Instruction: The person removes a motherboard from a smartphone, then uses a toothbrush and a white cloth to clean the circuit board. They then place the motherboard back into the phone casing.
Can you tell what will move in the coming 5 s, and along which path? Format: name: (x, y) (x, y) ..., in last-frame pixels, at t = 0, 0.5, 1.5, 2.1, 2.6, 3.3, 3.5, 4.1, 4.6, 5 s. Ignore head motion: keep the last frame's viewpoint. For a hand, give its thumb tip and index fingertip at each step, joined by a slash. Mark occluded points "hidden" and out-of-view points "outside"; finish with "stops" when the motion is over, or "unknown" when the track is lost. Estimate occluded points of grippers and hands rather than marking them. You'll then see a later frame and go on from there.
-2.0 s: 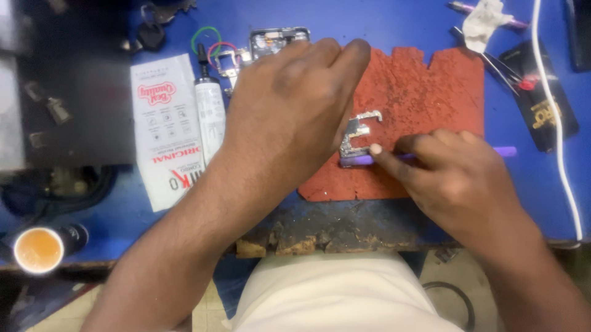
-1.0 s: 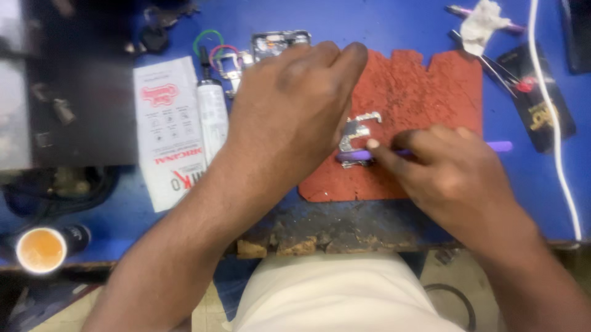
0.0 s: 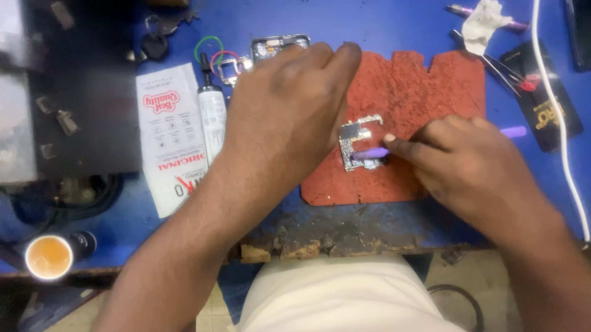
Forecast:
purple toothbrush: (438, 143) (436, 142) (417, 150) (411, 150) (422, 149) (476, 159) (418, 193) (398, 215) (389, 188) (400, 215)
left hand: (334, 86)/(341, 71) (334, 88)/(345, 68) (329, 88)/(334, 75) (326, 87)/(334, 73) (327, 87)/(336, 73) (328, 90)/(341, 67) (332, 83)/(347, 57) (337, 86)/(350, 67) (340, 91)/(352, 71) (336, 86)/(347, 66)
right hand: (410, 164)/(382, 141) (406, 161)/(378, 140) (396, 163)/(376, 149) (391, 168)/(372, 153) (399, 158)/(369, 137) (462, 167)/(453, 139) (412, 205)/(402, 160) (381, 215)/(376, 161) (377, 203)/(374, 152) (376, 212)/(374, 157)

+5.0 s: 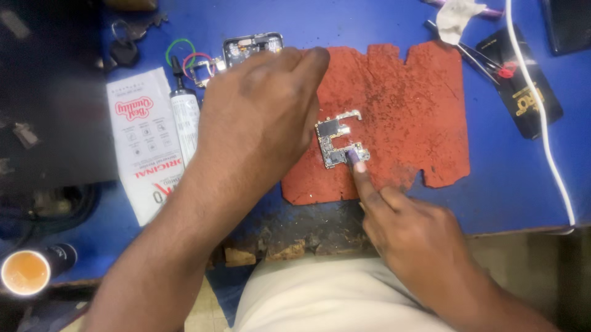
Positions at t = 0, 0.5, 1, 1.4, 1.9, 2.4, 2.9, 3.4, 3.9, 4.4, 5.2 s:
purple toothbrush: (382, 212) (374, 199) (366, 190) (370, 210) (371, 192) (374, 214) (361, 217) (354, 205) (415, 231) (448, 167) (448, 167)
crumpled white cloth: (456, 18) (456, 18) (456, 18) (456, 18) (456, 18) (456, 18) (456, 18) (456, 18) (456, 18) (456, 18) (352, 144)
left hand: (306, 86)/(315, 65) (300, 81)/(303, 72) (295, 68)/(293, 65) (297, 81)/(299, 64) (296, 84)/(302, 70) (297, 88)/(301, 74) (298, 86)/(300, 75) (299, 86)/(302, 73) (295, 84)/(300, 73) (297, 79)/(304, 65) (291, 74)/(291, 68)
right hand: (359, 210)/(354, 155) (362, 210)/(353, 157) (358, 209)/(351, 154) (360, 212)/(347, 158) (355, 203)/(347, 149) (359, 208)/(351, 155) (350, 212)/(341, 157) (348, 220)/(338, 167) (393, 222)/(385, 169) (476, 84)/(484, 60) (355, 140)/(350, 129)

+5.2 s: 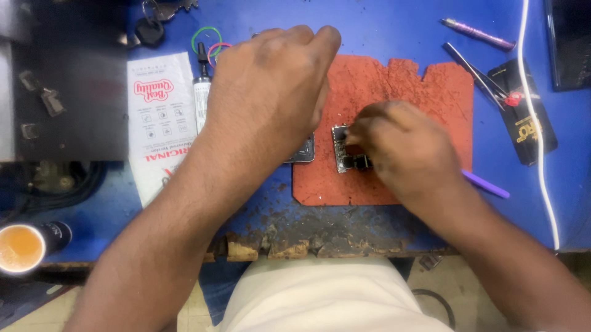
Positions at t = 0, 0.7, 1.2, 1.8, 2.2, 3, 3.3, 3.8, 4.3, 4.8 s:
crumpled white cloth: (362, 143) (348, 134) (336, 131) (340, 129) (332, 133) (337, 121) (340, 124) (370, 128) (453, 82) (464, 82)
left hand: (314, 67)/(316, 61) (302, 75)/(310, 64) (306, 81)/(313, 64) (311, 81)/(314, 67) (310, 88)/(314, 69) (311, 86)/(314, 67) (307, 84)/(314, 68) (307, 76)/(313, 68) (324, 64)/(333, 48) (320, 79)/(335, 23)
right hand: (365, 139)/(362, 128) (373, 145)/(353, 130) (363, 155)/(338, 130) (358, 150)/(337, 132) (360, 154)/(334, 132) (364, 153)/(336, 127) (361, 151)/(340, 129) (393, 140)/(378, 128) (466, 75)/(457, 64) (496, 70)/(456, 80)

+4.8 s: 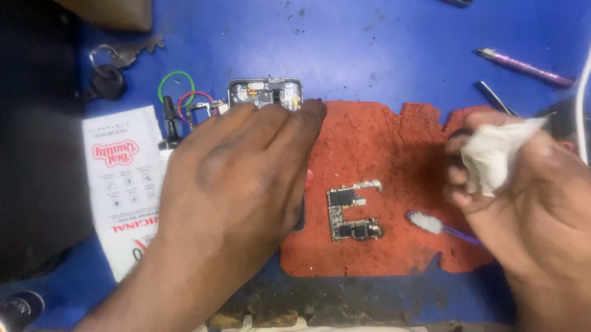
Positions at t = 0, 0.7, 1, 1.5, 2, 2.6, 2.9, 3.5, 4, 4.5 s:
crumpled white cloth: (494, 155) (509, 136) (521, 143) (495, 203) (371, 240) (352, 257) (348, 236) (347, 246) (341, 236) (339, 247)
left hand: (296, 168)/(314, 105) (304, 171)/(319, 107) (302, 165)/(312, 107) (304, 171)/(309, 117) (302, 165)/(319, 147) (312, 202)/(326, 195) (311, 201)/(325, 192) stops
right hand: (543, 141)/(484, 141) (544, 159)/(477, 134) (543, 147)/(497, 155) (499, 223)/(494, 216) (399, 254)/(372, 233) (369, 287)/(350, 256) (375, 278)/(353, 240) (372, 285)/(350, 252) (365, 288)/(344, 249) (361, 301)/(340, 256)

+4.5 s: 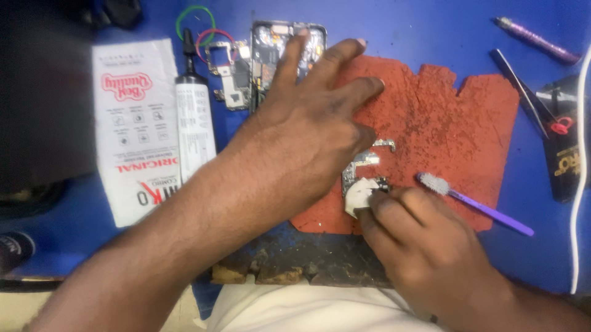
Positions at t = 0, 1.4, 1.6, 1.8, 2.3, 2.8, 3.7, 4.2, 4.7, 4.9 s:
crumpled white cloth: (361, 196) (542, 163) (494, 155) (483, 140) (416, 202) (373, 188) (373, 201) (369, 197) (364, 204) (359, 205)
left hand: (333, 150)/(348, 146) (343, 136)/(353, 135) (354, 131)/(358, 135) (353, 127)/(355, 134) (349, 126)/(358, 127) (351, 132)/(351, 129) (343, 127)/(351, 128) (350, 131)/(359, 133) (342, 131)/(357, 134) (345, 132)/(359, 132)
right hand: (380, 245)/(362, 205) (558, 149)/(539, 161) (521, 160)/(516, 153) (475, 143)/(482, 140) (410, 208)/(406, 181) (373, 215)/(366, 177) (372, 221)/(363, 183) (368, 221)/(360, 182) (369, 228)/(352, 186) (368, 225)/(348, 186)

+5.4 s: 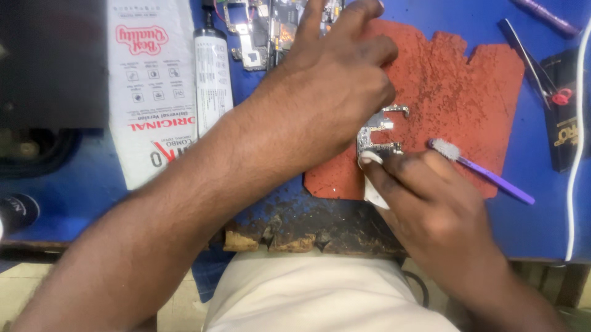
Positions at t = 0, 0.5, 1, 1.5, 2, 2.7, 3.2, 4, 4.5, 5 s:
crumpled white cloth: (372, 180) (370, 172) (374, 169) (493, 118) (501, 72) (472, 56) stops
E-shaped phone motherboard: (379, 135) (377, 131) (377, 131) (385, 136) (401, 133) (401, 133) (401, 132) outside outside outside
left hand: (366, 101)/(375, 103) (365, 102)/(370, 104) (363, 99)/(371, 102) (356, 93)/(371, 103) outside (306, 93)/outside (338, 22)/outside outside outside outside
right hand: (381, 199)/(365, 154) (382, 197)/(367, 153) (383, 193)/(367, 151) (488, 123)/(487, 105) (525, 90)/(521, 61) (410, 161)/(407, 93) (404, 165)/(405, 98) outside unknown

